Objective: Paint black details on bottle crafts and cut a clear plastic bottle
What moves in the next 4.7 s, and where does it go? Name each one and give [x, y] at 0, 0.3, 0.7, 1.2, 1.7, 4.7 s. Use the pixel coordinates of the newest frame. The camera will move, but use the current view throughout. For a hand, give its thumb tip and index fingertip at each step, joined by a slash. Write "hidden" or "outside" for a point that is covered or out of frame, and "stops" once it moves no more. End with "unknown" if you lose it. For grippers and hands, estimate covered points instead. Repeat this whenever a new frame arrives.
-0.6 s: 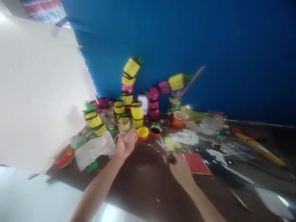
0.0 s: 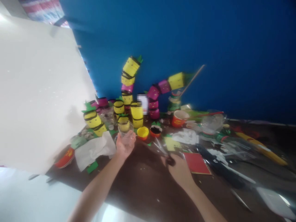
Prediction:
clear plastic bottle section: [126, 131] [124, 130] [123, 137] [126, 140] [128, 143] [138, 138]
black-handled scissors: [166, 154] [165, 154] [165, 155] [162, 156] [166, 161] [171, 156]
left hand: [119, 131]/[130, 130] [116, 130]/[130, 129] [117, 130]/[129, 133] [122, 130]/[129, 129] [128, 132]/[132, 134] [122, 122]/[130, 118]
right hand: [163, 157]/[169, 163] [163, 157]/[168, 164] [163, 156]/[169, 164] [164, 160]/[169, 161] [179, 160]/[175, 164] [140, 147]/[143, 129]

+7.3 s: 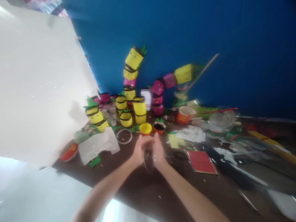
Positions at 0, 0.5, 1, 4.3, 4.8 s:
clear plastic bottle section: [148, 157] [136, 146] [132, 135] [134, 129] [134, 129]
left hand: [139, 131]/[150, 138] [129, 124]/[135, 135] [121, 125]/[132, 123] [127, 130]/[138, 125] [134, 136]/[138, 125]
right hand: [154, 130]/[141, 135] [147, 128]/[139, 124] [134, 143]/[138, 127] unknown

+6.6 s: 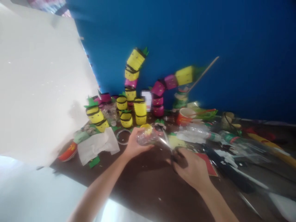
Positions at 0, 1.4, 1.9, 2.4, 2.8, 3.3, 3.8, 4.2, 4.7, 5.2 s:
clear plastic bottle section: [149, 136] [154, 141] [152, 136] [154, 137] [157, 139] [158, 142] [157, 144] [156, 143] [156, 144] [154, 142]
black-handled scissors: [173, 153] [180, 154] [173, 159] [173, 157] [173, 158] [173, 157] [173, 157] [174, 157] [174, 158] [180, 155]
left hand: [153, 147]/[144, 130] [156, 149]/[149, 134] [150, 141]/[146, 130] [152, 144]/[146, 130] [151, 145]/[149, 131] [155, 149]/[151, 134] [155, 150]/[152, 136] [155, 151]/[151, 136] [155, 155]/[152, 138] [153, 153]/[150, 136]
right hand: [170, 157]/[179, 159] [172, 155]/[181, 165] [169, 155]/[170, 170] [169, 155]/[169, 168] [168, 155]/[167, 167] [165, 154]/[172, 169] [165, 157]/[171, 167] [166, 157]/[175, 169] [166, 157]/[177, 169] [171, 153]/[184, 166]

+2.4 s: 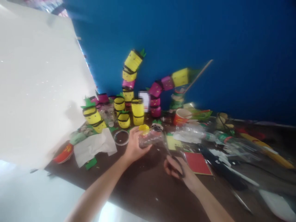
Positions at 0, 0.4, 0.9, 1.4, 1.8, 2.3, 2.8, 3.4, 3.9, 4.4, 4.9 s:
clear plastic bottle section: [151, 138] [154, 139] [155, 142] [154, 144] [153, 143] [153, 145] [151, 142] [151, 142] [148, 137] [155, 148] [151, 143]
black-handled scissors: [170, 157] [170, 158] [170, 157] [170, 157] [171, 157] [171, 158] [177, 155] [174, 158] [174, 160] [174, 159] [178, 156]
left hand: [149, 144]/[143, 131] [149, 145]/[147, 131] [152, 149]/[148, 134] [152, 151]/[149, 136] [152, 151]/[148, 137] [152, 155]/[150, 138] [151, 154]/[147, 137] [151, 153]/[147, 137] [151, 149]/[145, 134] [154, 161]/[153, 143] [151, 155]/[149, 138]
right hand: [165, 155]/[166, 168] [165, 155]/[164, 167] [162, 155]/[168, 168] [162, 157]/[168, 167] [163, 157]/[171, 168] [163, 157]/[174, 169] [168, 153]/[180, 166] [164, 158]/[173, 168] [164, 159]/[174, 173] [165, 157]/[172, 169] [169, 153]/[178, 167]

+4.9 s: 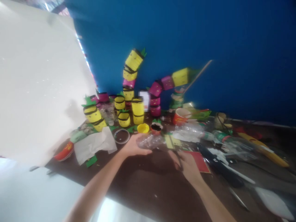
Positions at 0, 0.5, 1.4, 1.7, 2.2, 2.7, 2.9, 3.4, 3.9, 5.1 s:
clear plastic bottle section: [150, 141] [148, 136] [134, 129] [136, 129] [135, 131] [150, 146] [155, 161] [155, 153] [160, 147] [165, 144]
black-handled scissors: [177, 154] [176, 155] [173, 149] [177, 148] [177, 147] [174, 148] [178, 150] stops
left hand: [150, 153]/[149, 136] [149, 147]/[145, 130] [134, 132]/[137, 124] [129, 130]/[141, 126] [126, 134]/[141, 130] [152, 166]/[152, 138] [154, 179]/[158, 146] [156, 169]/[158, 146] [160, 166]/[159, 150] [160, 155]/[160, 145]
right hand: [168, 151]/[177, 165] [167, 152]/[175, 165] [172, 152]/[174, 154] [176, 151]/[178, 151] [176, 151]/[179, 150] [167, 153]/[169, 150] [156, 163]/[158, 150] [160, 162]/[161, 146] [159, 160]/[158, 152] [161, 154]/[158, 144]

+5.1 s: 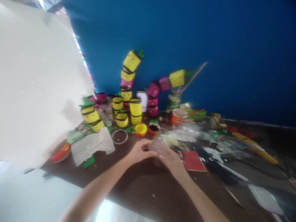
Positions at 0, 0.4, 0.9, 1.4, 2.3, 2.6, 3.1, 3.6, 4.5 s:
clear plastic bottle section: [162, 144] [162, 144] [163, 149] [158, 161] [159, 155] [159, 151] [158, 145] [158, 143] [152, 148]
left hand: [157, 155]/[157, 145] [158, 153]/[157, 144] [159, 162]/[159, 144] [158, 182]/[163, 148] [157, 181]/[163, 154] [157, 175]/[161, 150] [157, 160]/[158, 144] [156, 157]/[156, 145] [156, 168]/[155, 146]
right hand: [158, 154]/[156, 144] [158, 153]/[156, 145] [157, 158]/[160, 145] [152, 168]/[154, 151] [153, 167]/[153, 155] [154, 164]/[152, 152] [158, 155]/[157, 144] [158, 154]/[155, 144] [158, 159]/[153, 145]

